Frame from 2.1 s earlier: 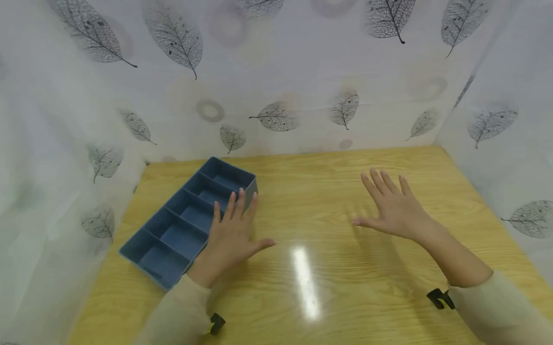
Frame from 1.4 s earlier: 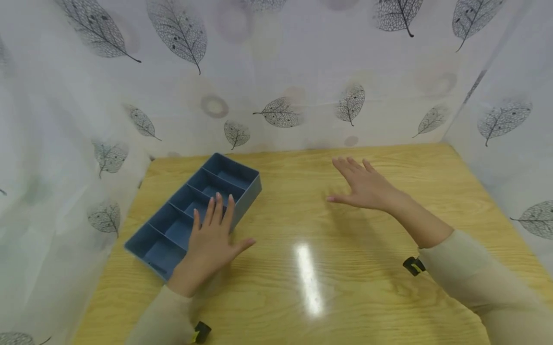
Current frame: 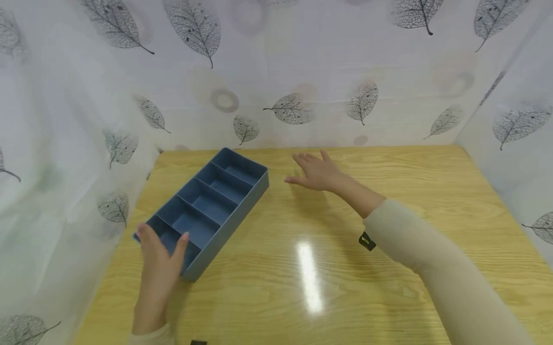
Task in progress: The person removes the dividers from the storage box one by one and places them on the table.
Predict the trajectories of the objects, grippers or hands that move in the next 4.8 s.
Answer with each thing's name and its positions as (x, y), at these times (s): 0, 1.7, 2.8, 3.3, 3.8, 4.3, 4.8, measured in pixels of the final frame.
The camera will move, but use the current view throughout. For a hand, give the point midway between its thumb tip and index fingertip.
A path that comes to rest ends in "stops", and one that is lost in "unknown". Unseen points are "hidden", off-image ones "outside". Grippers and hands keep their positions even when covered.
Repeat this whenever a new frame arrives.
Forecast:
blue plastic storage box: (204, 211) (208, 211) (229, 208) (242, 207) (257, 206) (276, 208) (287, 210)
flat blue plastic divider: (232, 179) (237, 180) (260, 181) (274, 182) (290, 187) (312, 193) (324, 199)
flat blue plastic divider: (216, 196) (221, 196) (242, 195) (255, 195) (269, 196) (289, 200) (300, 203)
left hand: (162, 229) (162, 248) (183, 243) (193, 235) (203, 227) (218, 221) (231, 220)

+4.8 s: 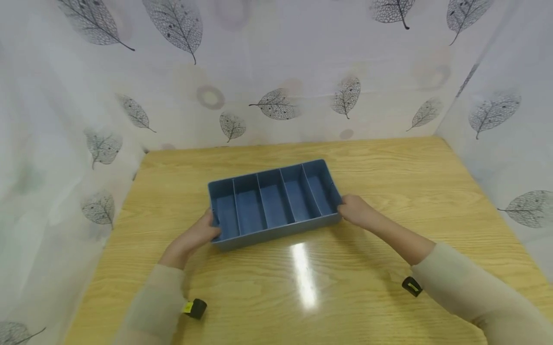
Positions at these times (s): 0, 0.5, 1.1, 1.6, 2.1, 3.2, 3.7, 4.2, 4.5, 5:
blue plastic storage box: (275, 204) (284, 204) (289, 207) (288, 211) (288, 212) hidden (289, 212) stops
flat blue plastic divider: (311, 192) (322, 196) (326, 200) (327, 205) stops
flat blue plastic divider: (288, 197) (297, 200) (301, 203) (301, 208) stops
right hand: (342, 211) (348, 215) (351, 214) (351, 219) (349, 213) (326, 203) (324, 204) stops

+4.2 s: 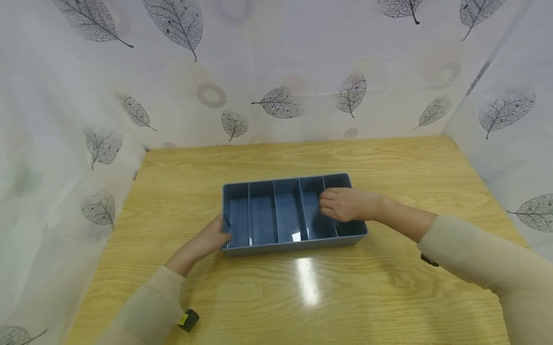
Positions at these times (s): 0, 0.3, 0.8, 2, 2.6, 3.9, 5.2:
flat blue plastic divider: (330, 208) (330, 208) (330, 207) (333, 186) (349, 163) (375, 147) (376, 149)
right hand: (324, 208) (324, 208) (325, 208) (335, 190) (354, 158) (382, 149) (379, 159)

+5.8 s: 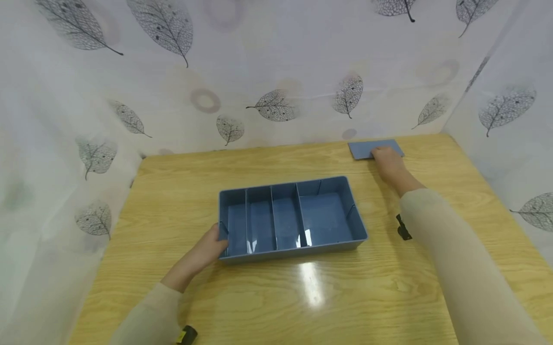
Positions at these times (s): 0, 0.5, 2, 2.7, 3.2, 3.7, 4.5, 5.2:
right hand: (377, 157) (377, 159) (351, 159) (330, 173) (318, 184) (304, 190) (299, 208) (299, 214)

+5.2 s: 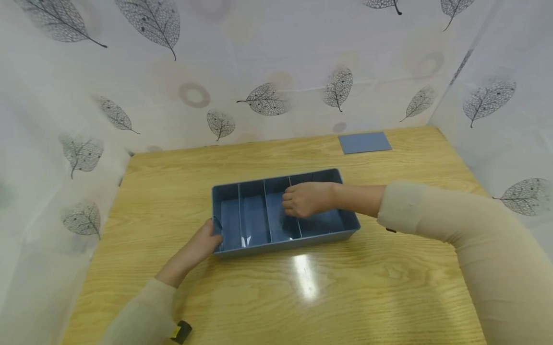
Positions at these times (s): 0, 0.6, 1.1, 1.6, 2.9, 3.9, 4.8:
flat blue plastic divider: (296, 208) (295, 208) (296, 203) (296, 196) (319, 175) (358, 150) (384, 149)
right hand: (292, 208) (291, 208) (291, 204) (292, 196) (319, 175) (362, 148) (398, 150)

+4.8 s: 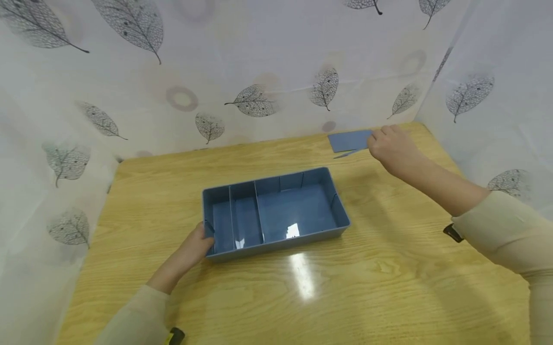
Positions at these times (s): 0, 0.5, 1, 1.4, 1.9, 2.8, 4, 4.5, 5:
flat blue plastic divider: (370, 147) (375, 151) (376, 152) (374, 155) (372, 160) (367, 161) (363, 161) stops
right hand: (384, 147) (385, 151) (385, 154) (383, 157) (379, 162) (372, 161) (368, 166) stops

